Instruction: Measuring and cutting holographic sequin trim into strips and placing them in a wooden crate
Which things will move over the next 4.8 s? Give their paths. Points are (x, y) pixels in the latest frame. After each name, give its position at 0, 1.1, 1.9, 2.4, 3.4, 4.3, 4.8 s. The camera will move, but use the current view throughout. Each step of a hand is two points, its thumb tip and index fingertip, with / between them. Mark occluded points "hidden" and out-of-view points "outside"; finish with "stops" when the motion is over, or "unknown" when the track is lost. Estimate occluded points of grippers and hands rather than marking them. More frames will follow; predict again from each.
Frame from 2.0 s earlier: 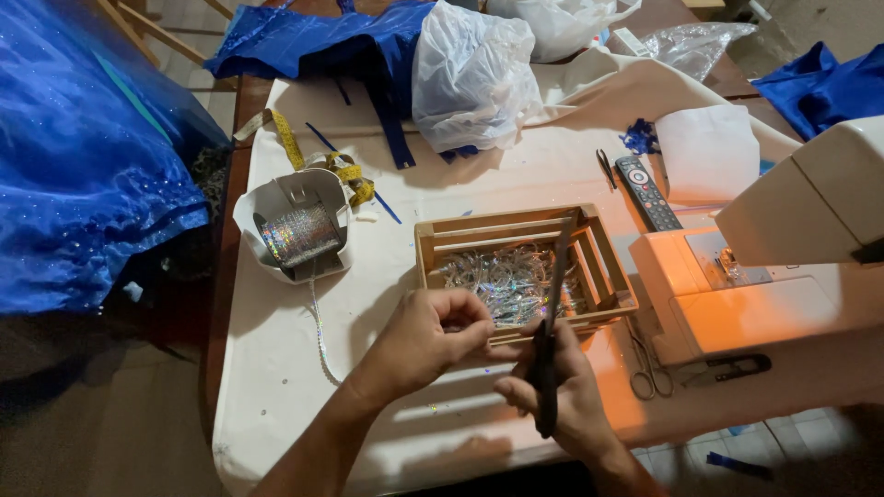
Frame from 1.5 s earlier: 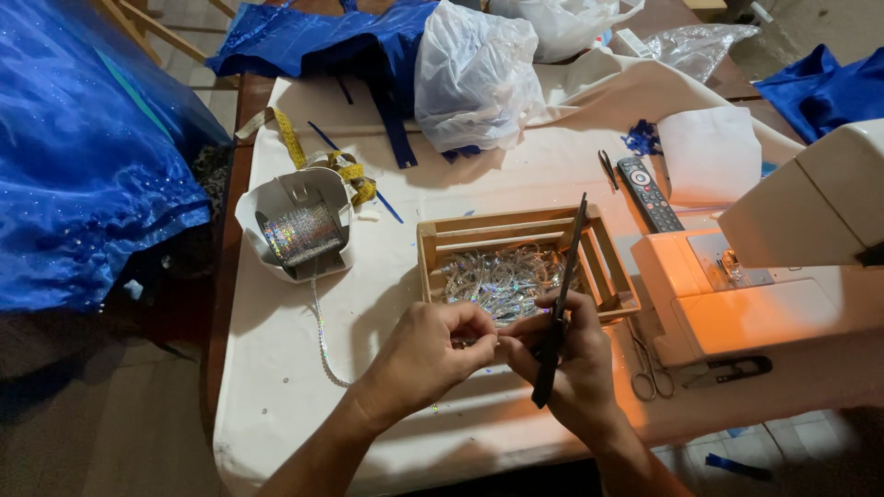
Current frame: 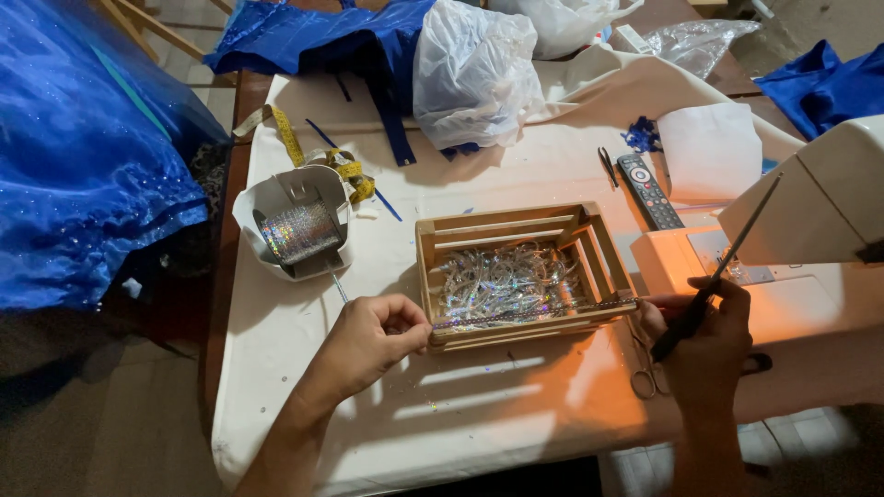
large black-handled scissors: (704, 290) (514, 409) (498, 364) (496, 360) (521, 311) (730, 329) hidden
strand of holographic sequin trim: (431, 327) (463, 309) (486, 300) (481, 299) (461, 344) (413, 342) (391, 398)
left hand: (427, 332)/(426, 337) (471, 311)/(466, 317) (485, 302)/(488, 305) (480, 301)/(487, 304) (456, 350)/(455, 359) (398, 338)/(376, 345) (389, 382)/(355, 406)
right hand: (643, 309)/(694, 286) (527, 483)/(488, 434) (478, 414)/(476, 381) (482, 406)/(473, 378) (473, 355)/(504, 310) (690, 351)/(702, 347) unknown

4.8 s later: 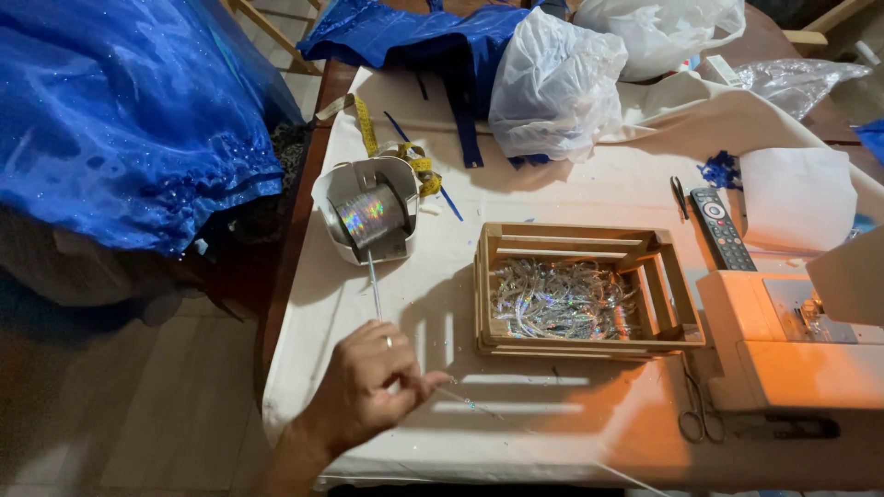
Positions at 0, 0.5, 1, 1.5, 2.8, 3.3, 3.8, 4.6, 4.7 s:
strand of holographic sequin trim: (442, 389) (391, 396) (384, 390) (358, 313) (391, 346) (364, 298) (391, 365) (385, 345) (375, 337)
left hand: (442, 373)/(406, 390) outside (386, 276)/(370, 287) (355, 209)/(363, 211) (380, 279)/(365, 289) (295, 93)/(297, 91) (379, 344)/(376, 339) (395, 199)/(398, 249) (353, 180)/(385, 194)

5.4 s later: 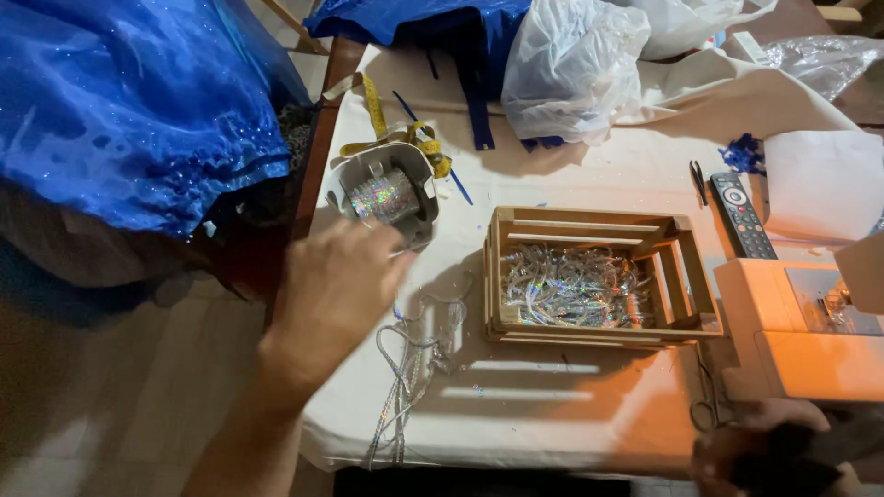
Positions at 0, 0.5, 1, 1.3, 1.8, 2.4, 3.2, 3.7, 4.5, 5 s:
large black-handled scissors: (801, 453) (826, 357) (804, 337) (804, 337) (798, 358) (565, 377) (560, 359) (661, 347) (817, 334) (810, 328)
strand of holographic sequin trim: (407, 345) (533, 350) (500, 315) (492, 319) (497, 315) (556, 302) (551, 297) (571, 361) (509, 317) (493, 319)
left hand: (416, 261)/(391, 257) (530, 355)/(528, 356) (491, 319)/(494, 316) (490, 320)/(489, 323) (498, 318)/(496, 321) (554, 307)/(552, 310) (553, 302)/(545, 308) (572, 370)/(568, 375) (504, 321)/(504, 322) (489, 323)/(486, 327)
right hand: (842, 463)/(754, 422) (724, 367)/(783, 346) (721, 340)/(785, 330) (722, 341)/(789, 328) (709, 374)/(775, 343) (551, 431)/(539, 390) (536, 399)/(538, 377) (584, 378)/(627, 342) (781, 340)/(796, 328) (725, 337)/(789, 326)

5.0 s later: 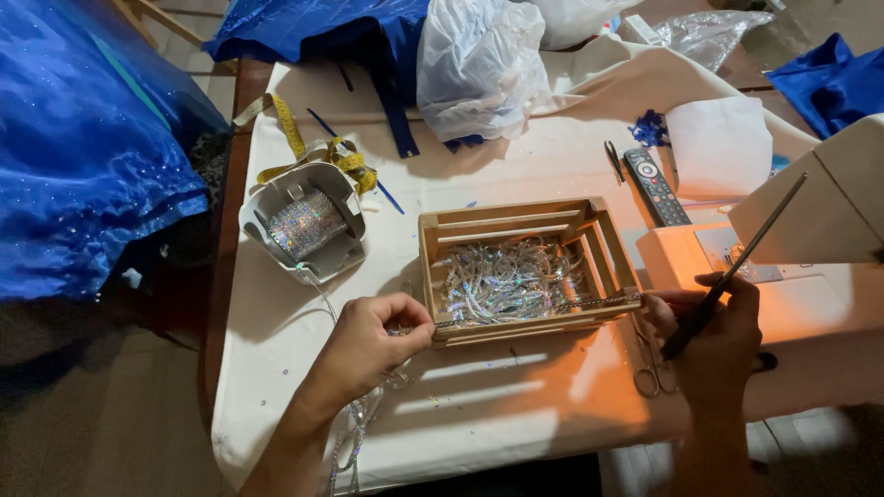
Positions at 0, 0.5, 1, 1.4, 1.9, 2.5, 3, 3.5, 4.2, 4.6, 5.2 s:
large black-handled scissors: (720, 284) (684, 322) (504, 378) (498, 359) (564, 328) (586, 310) (611, 303) (564, 299) (602, 296) (720, 284) (714, 286)
strand of holographic sequin trim: (435, 326) (448, 314) (482, 292) (482, 295) (493, 329) (501, 341) (457, 334) (473, 339) (468, 332) (451, 323) (435, 328)
left hand: (430, 331)/(428, 335) (444, 317)/(443, 319) (482, 302)/(481, 302) (483, 301)/(480, 300) (498, 331)/(494, 334) (497, 345)/(497, 351) (474, 335)/(478, 338) (475, 345)/(481, 347) (472, 342)/(476, 335) (443, 329)/(444, 331) (429, 338)/(429, 338)
right hand: (652, 304)/(703, 285) (688, 314)/(674, 311) (485, 435)/(486, 390) (479, 406)/(482, 373) (506, 375)/(539, 330) (530, 346)/(562, 309) (551, 338)/(591, 305) (529, 343)/(540, 307) (549, 329)/(579, 297) (649, 300)/(700, 281) (651, 306)/(701, 283)

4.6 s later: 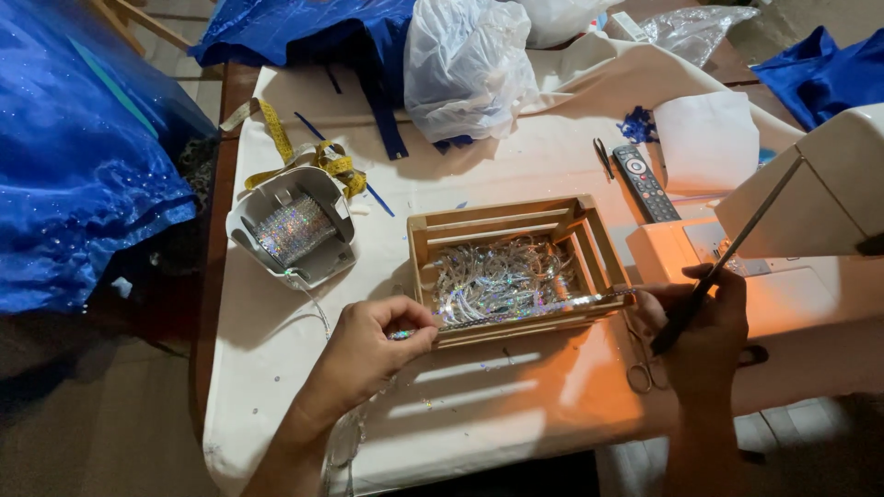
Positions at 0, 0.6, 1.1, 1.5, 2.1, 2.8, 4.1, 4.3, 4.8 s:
large black-handled scissors: (709, 279) (703, 281) (707, 292) (504, 408) (494, 377) (489, 358) (708, 284) (706, 284) (676, 311)
strand of holographic sequin trim: (442, 324) (426, 331) (435, 323) (466, 290) (466, 288) (465, 293) (432, 332) (428, 330) (435, 321)
left hand: (434, 331)/(435, 333) (420, 341)/(420, 341) (431, 326)/(428, 329) (467, 288)/(462, 292) (467, 290)/(457, 297) (465, 292)/(458, 299) (426, 335)/(422, 340) (421, 335)/(420, 340) (435, 323)/(432, 325)
right hand: (639, 296)/(689, 276) (642, 302)/(690, 278) (634, 316)/(689, 286) (504, 483)/(483, 429) (475, 434)/(473, 386) (470, 399)/(473, 374) (639, 302)/(689, 284) (642, 303)/(691, 284) (610, 347)/(659, 296)

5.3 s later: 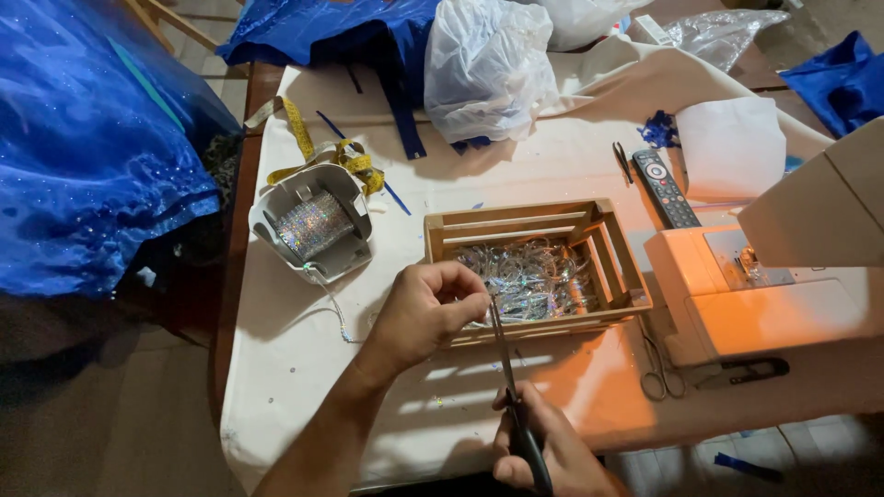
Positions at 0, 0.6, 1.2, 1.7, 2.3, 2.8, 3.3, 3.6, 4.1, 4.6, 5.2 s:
large black-handled scissors: (514, 400) (506, 367) (566, 312) (686, 290) (723, 292) (724, 290) (548, 408) (515, 400) (506, 361) (521, 358) (573, 310)
strand of holographic sequin trim: (489, 297) (487, 301) (495, 339) (456, 332) (447, 326) (439, 327) (480, 289) (494, 291) (493, 294) (489, 300) (502, 331)
left hand: (488, 300)/(485, 306) (485, 306)/(487, 307) (494, 343)/(495, 350) (452, 336)/(456, 339) (444, 328)/(438, 330) (435, 334)/(435, 334) (481, 296)/(477, 299) (499, 291)/(488, 294) (492, 298)/(491, 299) (495, 302)/(490, 306) (497, 342)/(500, 343)
right hand: (490, 466)/(496, 417) (485, 410)/(490, 383) (512, 348)/(547, 312) (612, 313)/(660, 286) (656, 305)/(708, 289) (655, 305)/(707, 287) (523, 470)/(524, 396) (502, 463)/(500, 412) (486, 414)/(490, 377) (494, 412)/(503, 372) (515, 342)/(552, 305)

